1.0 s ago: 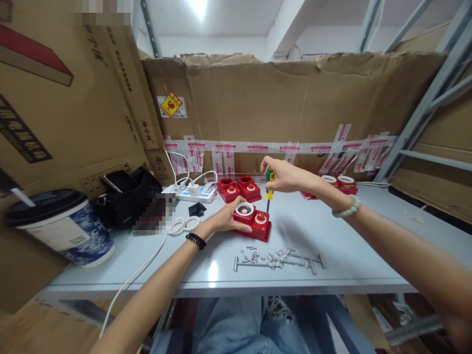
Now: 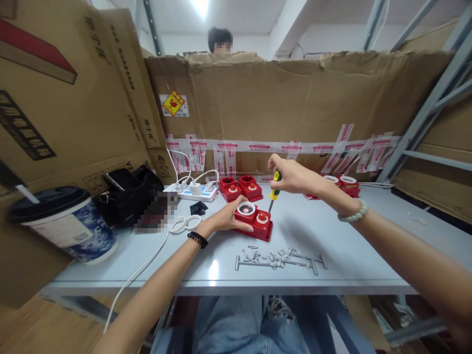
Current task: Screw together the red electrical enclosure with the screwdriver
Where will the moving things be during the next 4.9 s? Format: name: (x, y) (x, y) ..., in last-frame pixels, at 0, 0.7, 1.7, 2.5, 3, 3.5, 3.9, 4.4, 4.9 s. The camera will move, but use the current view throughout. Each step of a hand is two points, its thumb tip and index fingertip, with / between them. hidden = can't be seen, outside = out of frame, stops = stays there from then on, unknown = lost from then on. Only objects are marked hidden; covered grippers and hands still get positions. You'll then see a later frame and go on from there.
green and yellow screwdriver: (275, 191) (275, 189) (278, 207) (274, 221) (281, 196) (281, 198) (283, 200) (281, 199) (277, 197)
right hand: (273, 183)/(270, 171) (274, 185)/(271, 166) (269, 211)/(277, 212) (251, 222)/(260, 225) (278, 168)/(283, 179) (281, 169)/(286, 182) (279, 171)/(285, 184) (280, 169)/(284, 181) (274, 172)/(277, 184)

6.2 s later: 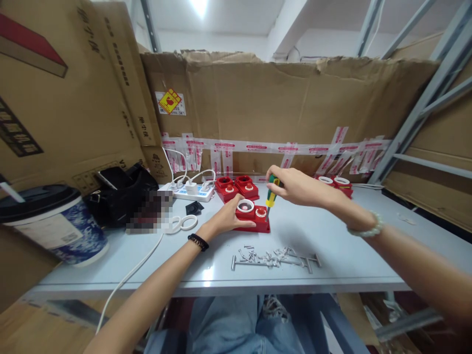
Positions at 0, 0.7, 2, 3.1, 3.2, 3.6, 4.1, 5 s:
green and yellow screwdriver: (271, 196) (272, 200) (271, 197) (272, 196) (272, 196) (269, 190) (289, 236) (285, 242)
right hand: (269, 186)/(273, 186) (268, 184)/(275, 184) (266, 187)/(267, 179) (268, 189)/(264, 179) (268, 184)/(269, 180) (269, 181)/(267, 165) (261, 216)/(275, 224) (259, 231)/(263, 228)

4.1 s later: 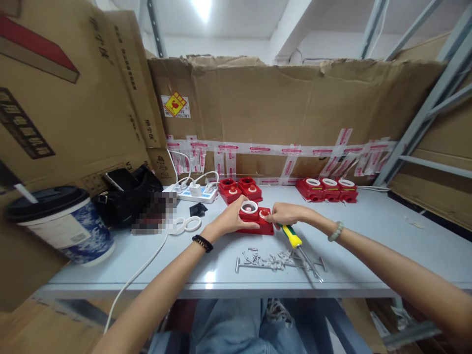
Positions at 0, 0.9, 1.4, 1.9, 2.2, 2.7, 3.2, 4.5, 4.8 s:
green and yellow screwdriver: (294, 239) (289, 245) (284, 233) (297, 215) (294, 217) (303, 210) (304, 210) (295, 218) (295, 218)
red enclosure cover: (257, 216) (255, 217) (254, 216) (250, 196) (255, 197) (268, 187) (268, 188) (260, 201) (260, 200)
white plastic ring: (249, 207) (248, 206) (247, 206) (240, 191) (245, 192) (259, 180) (259, 181) (248, 200) (247, 198)
black socket insert: (249, 208) (248, 208) (247, 208) (249, 218) (249, 218) (249, 209) (199, 208) stops
left hand: (258, 226)/(251, 206) (256, 226)/(251, 206) (256, 226)/(250, 206) (255, 208)/(242, 188) (256, 209)/(245, 182) (255, 215)/(254, 203) (209, 204)/(201, 201) (254, 210)/(250, 193) (253, 204)/(248, 192)
right hand: (265, 218)/(279, 226) (263, 233)/(267, 230) (258, 210)/(262, 213) (273, 181)/(272, 192) (270, 189)/(273, 196) (283, 181)/(286, 187) (283, 181)/(288, 188) (272, 192)/(278, 198) (271, 191)/(280, 198)

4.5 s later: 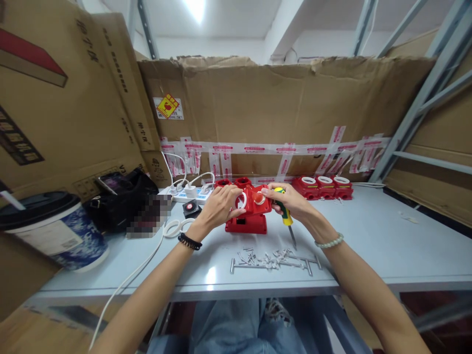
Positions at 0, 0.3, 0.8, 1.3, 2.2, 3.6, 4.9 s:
green and yellow screwdriver: (286, 217) (286, 217) (284, 213) (268, 209) (267, 209) (268, 207) (287, 219)
red enclosure cover: (252, 201) (252, 200) (237, 192) (242, 189) (241, 188) (243, 188) (249, 203)
white plastic ring: (240, 201) (240, 199) (231, 193) (232, 190) (230, 189) (232, 190) hidden
left hand: (246, 210)/(243, 194) (245, 205)/(240, 192) (222, 178)/(232, 195) (232, 187)/(229, 180) (222, 182)/(228, 189) (237, 193)/(232, 188) (234, 220)/(235, 191)
right hand: (263, 192)/(270, 198) (261, 191)/(271, 197) (245, 213)/(244, 215) (249, 205)/(249, 207) (251, 205)/(250, 204) (251, 204)/(252, 204) (259, 195)/(268, 201)

